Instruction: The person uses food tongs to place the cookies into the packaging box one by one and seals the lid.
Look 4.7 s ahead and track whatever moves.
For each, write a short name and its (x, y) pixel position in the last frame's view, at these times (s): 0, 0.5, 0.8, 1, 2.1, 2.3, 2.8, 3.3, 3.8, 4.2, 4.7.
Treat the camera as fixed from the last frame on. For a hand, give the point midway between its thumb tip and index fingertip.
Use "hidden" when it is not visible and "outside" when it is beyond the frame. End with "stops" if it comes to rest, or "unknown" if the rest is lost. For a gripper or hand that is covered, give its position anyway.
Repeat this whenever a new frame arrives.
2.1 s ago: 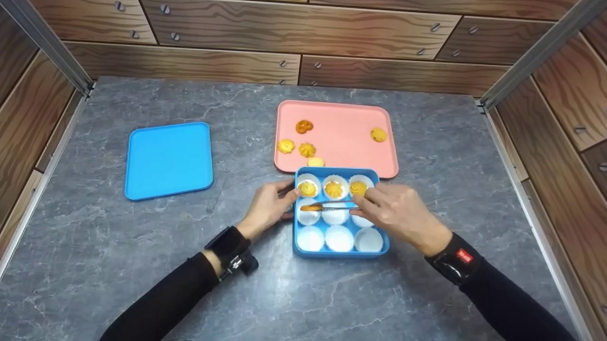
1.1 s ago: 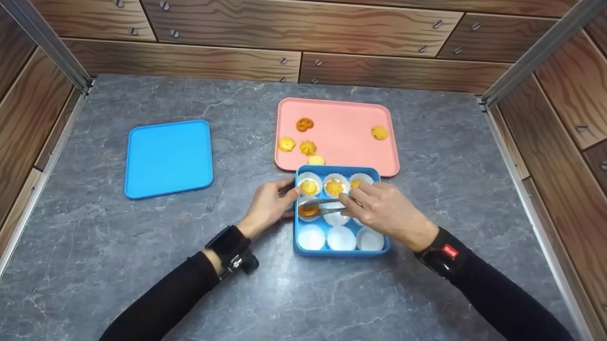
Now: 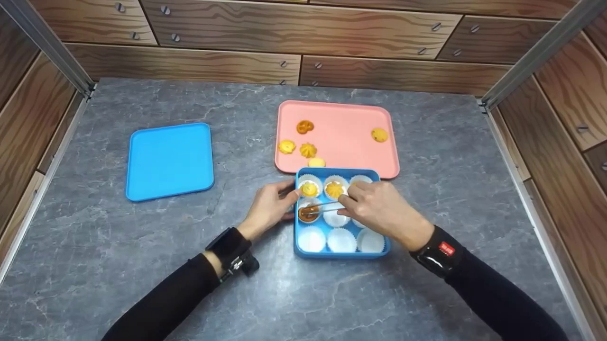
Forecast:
metal food tongs with pink handles: (335, 206) (365, 164) (394, 139) (389, 139) (339, 148) (336, 147) (331, 148) (328, 148) (331, 149) (334, 149) (342, 147)
right hand: (350, 211) (381, 178) (407, 151) (403, 149) (348, 158) (346, 158) (341, 159) (340, 158) (343, 159) (344, 159) (350, 159)

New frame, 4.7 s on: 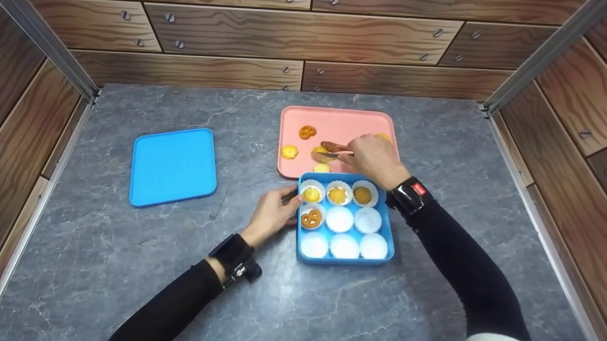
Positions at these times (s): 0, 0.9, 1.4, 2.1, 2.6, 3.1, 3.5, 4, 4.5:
metal food tongs with pink handles: (344, 152) (360, 154) (374, 166) (383, 184) (382, 200) (375, 213) (372, 215) stops
golden swirl cookie: (321, 152) (333, 149) (345, 159) (352, 178) (350, 197) (344, 213) (340, 215) stops
right hand: (353, 164) (369, 164) (384, 177) (397, 193) (396, 208) (390, 221) (386, 222) stops

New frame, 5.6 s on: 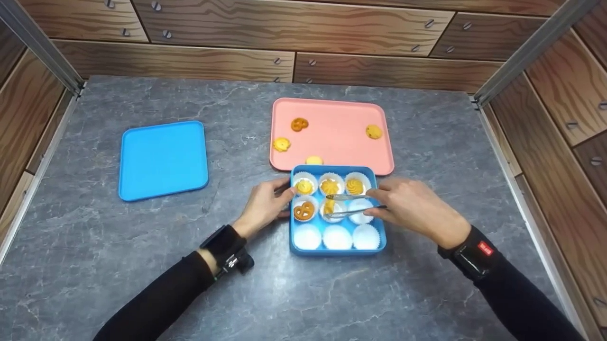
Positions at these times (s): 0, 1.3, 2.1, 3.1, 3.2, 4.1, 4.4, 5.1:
metal food tongs with pink handles: (361, 205) (362, 205) (361, 204) (362, 202) (359, 198) (343, 151) (339, 153) (338, 145)
pale yellow round cookie: (314, 162) (314, 162) (314, 162) (314, 162) (314, 162) (314, 162) (313, 159) (315, 150)
right hand: (374, 211) (376, 210) (372, 209) (372, 209) (372, 204) (353, 159) (347, 161) (347, 154)

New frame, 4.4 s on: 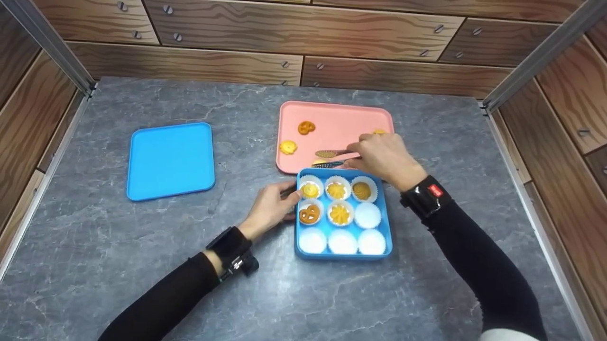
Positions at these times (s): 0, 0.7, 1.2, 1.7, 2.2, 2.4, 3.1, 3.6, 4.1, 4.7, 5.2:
metal food tongs with pink handles: (345, 157) (345, 149) (348, 152) (347, 148) (346, 148) (347, 148) (354, 148) (360, 145) (370, 149) (380, 161) (386, 175)
pale yellow round cookie: (320, 163) (321, 153) (322, 154) (320, 151) (320, 149) (320, 150) (327, 148) (333, 144) (343, 145) (352, 156) (359, 170)
right hand: (354, 165) (353, 158) (355, 159) (355, 156) (355, 157) (355, 158) (361, 157) (370, 156) (382, 159) (395, 172) (403, 186)

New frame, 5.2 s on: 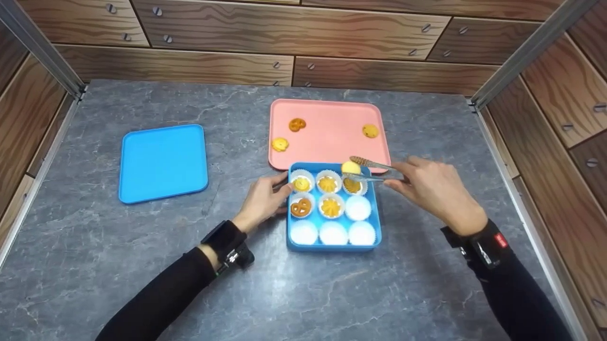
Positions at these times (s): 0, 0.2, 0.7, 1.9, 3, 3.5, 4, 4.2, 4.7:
metal food tongs with pink handles: (377, 172) (379, 180) (385, 195) (380, 205) (376, 168) (389, 141) (391, 136) stops
pale yellow round cookie: (351, 168) (353, 177) (358, 193) (356, 207) (353, 211) stops
right hand: (394, 182) (396, 189) (402, 203) (395, 213) (392, 178) (400, 153) stops

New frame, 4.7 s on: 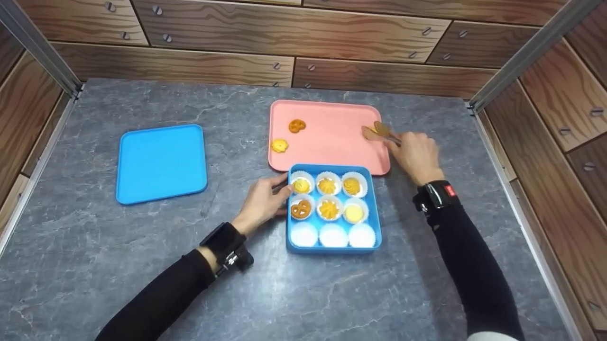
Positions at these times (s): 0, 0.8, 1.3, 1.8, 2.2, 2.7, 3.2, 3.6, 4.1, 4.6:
metal food tongs with pink handles: (389, 137) (386, 138) (384, 140) (384, 140) (383, 141) (383, 143) (382, 144) (383, 145) (386, 147) (380, 158)
golden speckled round cookie: (375, 131) (371, 131) (368, 132) (368, 132) (368, 133) (366, 135) (364, 135) (363, 136) (366, 135) (358, 145)
right hand: (399, 153) (395, 150) (389, 147) (389, 149) (389, 150) (389, 154) (388, 155) (389, 154) (392, 154) (390, 169)

